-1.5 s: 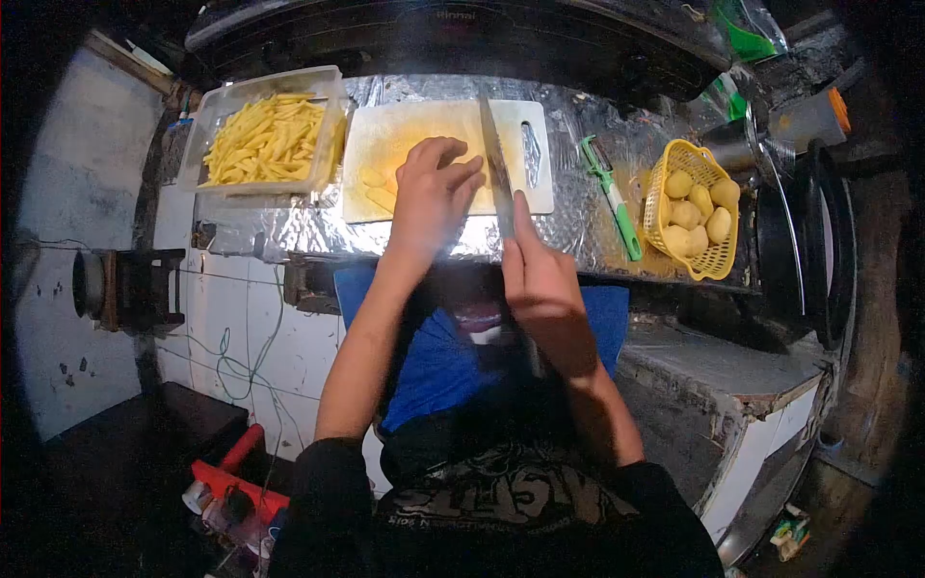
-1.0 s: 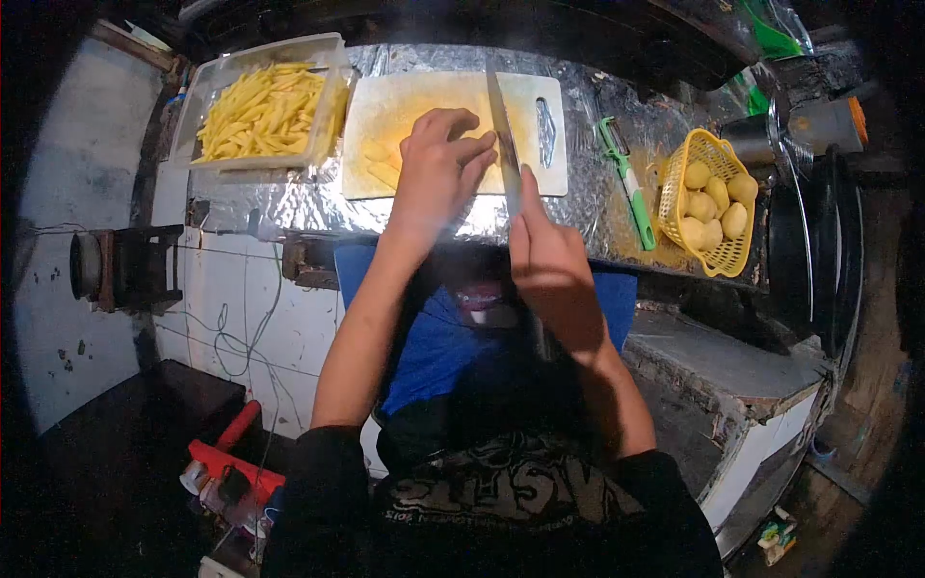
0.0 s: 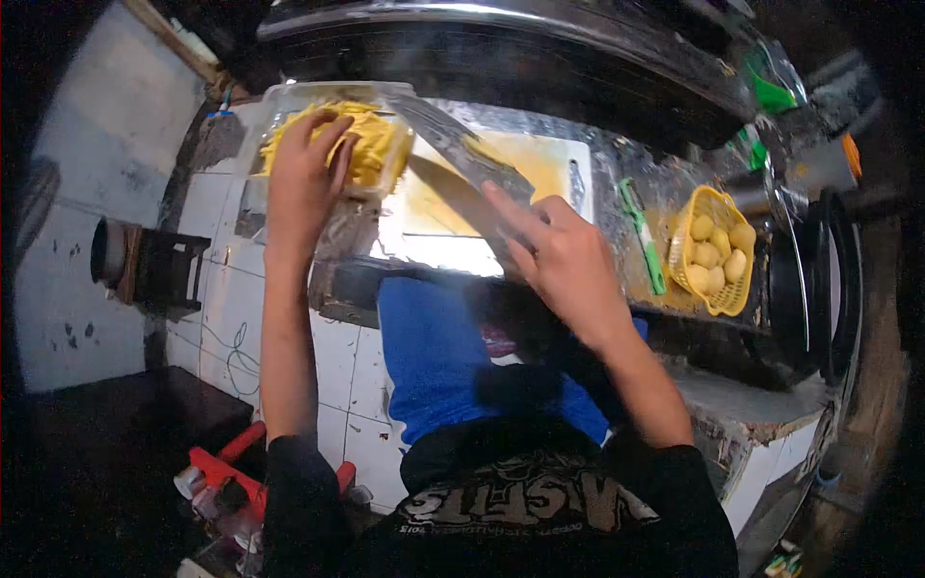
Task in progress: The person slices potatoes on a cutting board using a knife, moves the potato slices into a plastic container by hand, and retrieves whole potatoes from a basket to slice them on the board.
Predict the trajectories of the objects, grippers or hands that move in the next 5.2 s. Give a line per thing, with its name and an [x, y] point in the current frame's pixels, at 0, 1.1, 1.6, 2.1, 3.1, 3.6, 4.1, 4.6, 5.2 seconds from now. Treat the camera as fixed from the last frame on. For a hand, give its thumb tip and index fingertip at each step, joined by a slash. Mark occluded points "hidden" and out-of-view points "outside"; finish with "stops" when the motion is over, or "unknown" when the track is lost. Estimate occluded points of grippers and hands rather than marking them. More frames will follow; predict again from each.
large kitchen knife: [477, 162] [562, 136] [596, 205] [589, 220] [535, 196] [532, 199] [574, 188] [485, 148] [364, 156]
sliced potato pieces: hidden hidden hidden hidden [525, 201] [524, 199] [519, 179] [367, 139] hidden
left hand: [350, 144]/[355, 120] [277, 122]/[289, 93] [422, 202]/[440, 179] [498, 189]/[498, 176] [523, 203]/[518, 192] [522, 203]/[517, 194] [517, 203]/[525, 191] [363, 153]/[372, 126] [350, 135]/[356, 119]
right hand: [508, 240]/[490, 188] [596, 219]/[591, 166] [609, 281]/[617, 238] [605, 279]/[610, 241] [537, 252]/[550, 206] [533, 255]/[546, 211] [577, 264]/[589, 214] [515, 227]/[499, 175] [407, 199]/[370, 167]

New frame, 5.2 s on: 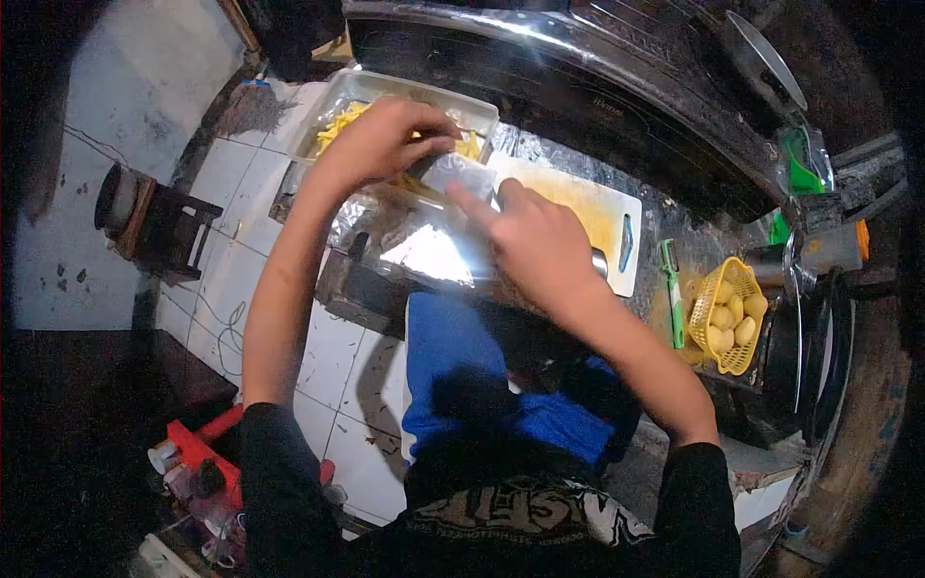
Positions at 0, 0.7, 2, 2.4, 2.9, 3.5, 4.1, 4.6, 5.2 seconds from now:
large kitchen knife: [460, 176] [646, 275] [601, 276] [607, 275] [591, 272] [595, 255] [589, 241] [585, 247] [624, 235]
sliced potato pieces: hidden [499, 248] [579, 240] [575, 239] stops
left hand: [440, 147]/[447, 131] [500, 258]/[491, 235] [571, 249]/[577, 222] [568, 249]/[571, 224] [567, 248]/[569, 224] [566, 249]/[566, 228] [566, 248]/[563, 229] [566, 248]/[564, 228] [567, 246]/[579, 233]
right hand: [495, 231]/[463, 190] [651, 347]/[661, 310] [600, 338]/[608, 307] [609, 335]/[615, 303] [593, 334]/[602, 302] [599, 299]/[605, 265] [594, 282]/[603, 250] [591, 292]/[595, 261] [619, 311]/[636, 271]

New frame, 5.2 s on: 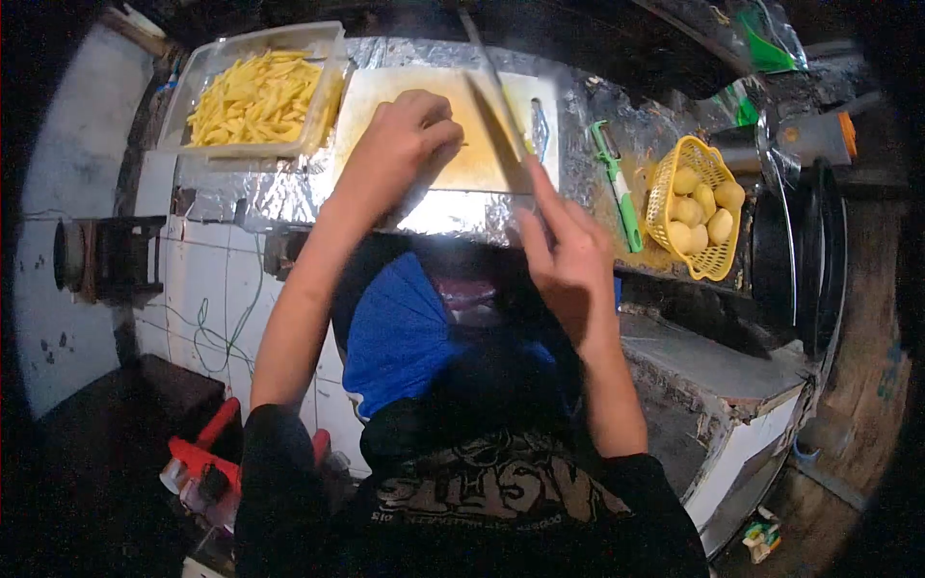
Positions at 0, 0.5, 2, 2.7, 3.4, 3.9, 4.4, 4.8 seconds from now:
large kitchen knife: [510, 116] [357, 94] [279, 182] [520, 131] [555, 172] [599, 194] [544, 178] [502, 158]
sliced potato pieces: [454, 133] [245, 94] [230, 73] hidden hidden hidden hidden hidden
left hand: [450, 148]/[463, 129] [247, 104]/[244, 76] [235, 82]/[248, 56] [348, 110]/[343, 95] [410, 140]/[424, 121] [440, 147]/[414, 93] [442, 153]/[424, 95] [448, 152]/[433, 101]
right hand: [526, 215]/[539, 158] [424, 182]/[387, 128] [391, 241]/[340, 189] [548, 211]/[552, 162] [566, 245]/[573, 208] [601, 258]/[606, 220] [560, 260]/[569, 201] [520, 234]/[526, 167]

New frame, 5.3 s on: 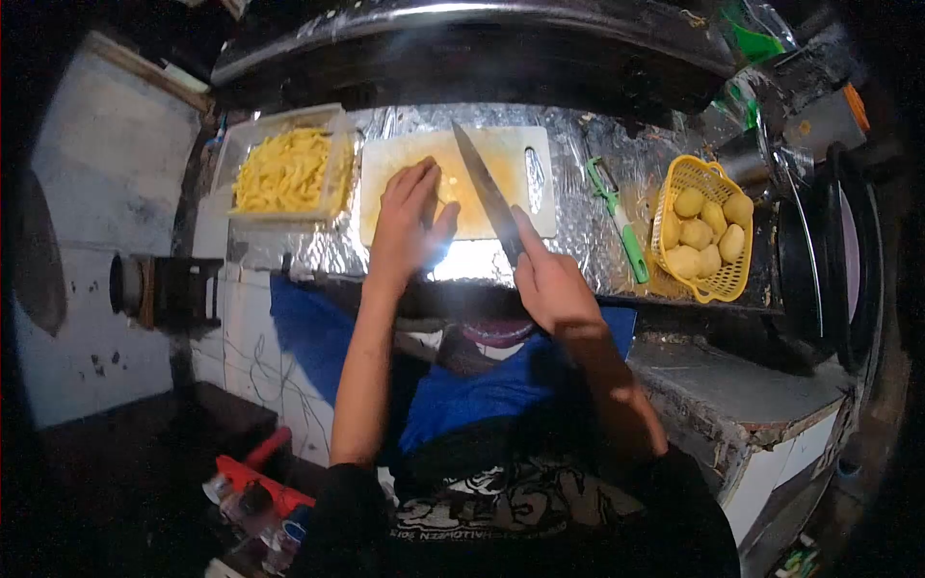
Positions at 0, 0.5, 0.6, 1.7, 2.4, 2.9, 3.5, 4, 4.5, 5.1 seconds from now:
large kitchen knife: [496, 207] [471, 195] [468, 194] [447, 181] [448, 182] [452, 164] [415, 165] [306, 166] [290, 189] [421, 149]
sliced potato pieces: [447, 189] [447, 189] [448, 188] [442, 186] [443, 189] [446, 189] [416, 185] [266, 156] [253, 141] hidden
left hand: [451, 206]/[436, 168] [447, 208]/[435, 173] [449, 208]/[436, 173] [447, 202]/[435, 174] [444, 202]/[435, 179] [445, 202]/[438, 173] [413, 220]/[418, 199] [273, 158]/[272, 130] [264, 143]/[258, 139] [244, 144]/[249, 126]
right hand: [520, 266]/[522, 208] [500, 255]/[497, 217] [495, 257]/[494, 217] [469, 243]/[467, 182] [468, 236]/[470, 176] [465, 213]/[468, 154] [480, 250]/[447, 204] [345, 184]/[302, 176] [357, 212]/[303, 202] [483, 215]/[439, 169]

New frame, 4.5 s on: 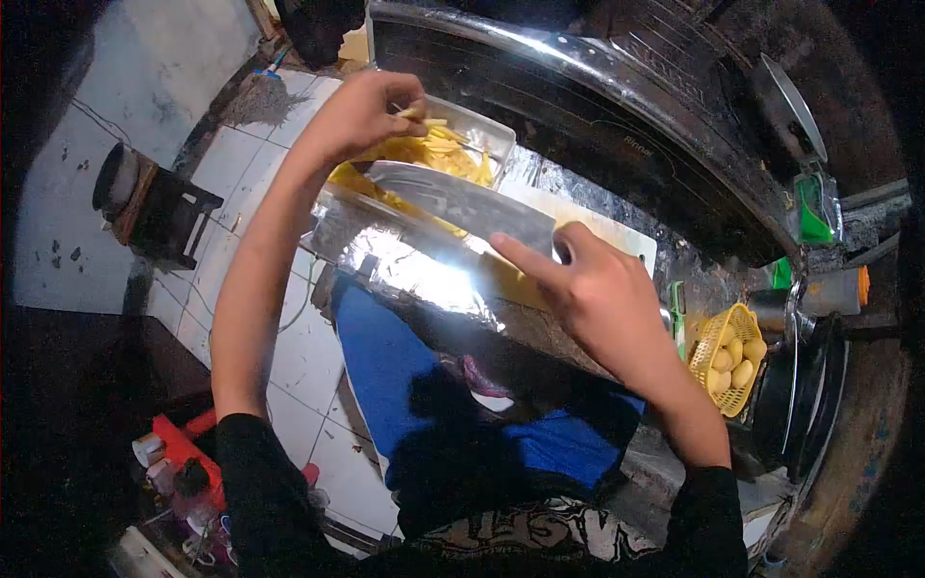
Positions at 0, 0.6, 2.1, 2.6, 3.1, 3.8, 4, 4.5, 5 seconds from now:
large kitchen knife: [484, 214] [620, 246] [727, 373] [630, 305] [595, 298] [580, 303] [595, 338] [601, 324] [619, 309]
peeled potato: hidden hidden [593, 249] [559, 268] [562, 266] [568, 266] [563, 267] [537, 246] [534, 237]
left hand: [422, 124]/[415, 114] [382, 106]/[392, 89] [607, 277]/[636, 246] [564, 305]/[580, 250] [567, 297]/[568, 254] [573, 295]/[578, 248] [574, 299]/[584, 253] [560, 276]/[569, 232] [595, 309]/[602, 279]
right hand: [559, 282]/[504, 241] [642, 324]/[639, 278] [716, 415]/[720, 381] [624, 365]/[647, 319] [590, 368]/[609, 318] [569, 366]/[581, 319] [592, 395]/[605, 338] [596, 378]/[607, 327] [606, 370]/[616, 325]

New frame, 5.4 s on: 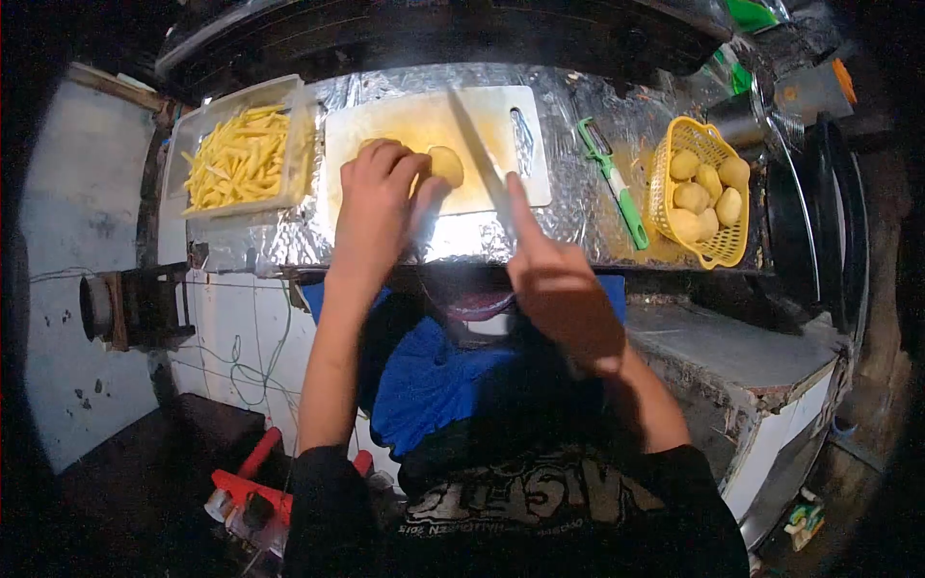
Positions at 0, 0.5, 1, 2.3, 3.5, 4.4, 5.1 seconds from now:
large kitchen knife: [487, 173] [476, 171] [474, 162] [443, 156] [457, 158] [452, 175] [456, 178]
right hand: [521, 255]/[517, 179] [498, 266]/[503, 185] [504, 242]/[490, 174] [474, 224]/[468, 165] [485, 217]/[476, 151] [472, 225]/[465, 160] [480, 222]/[492, 157]

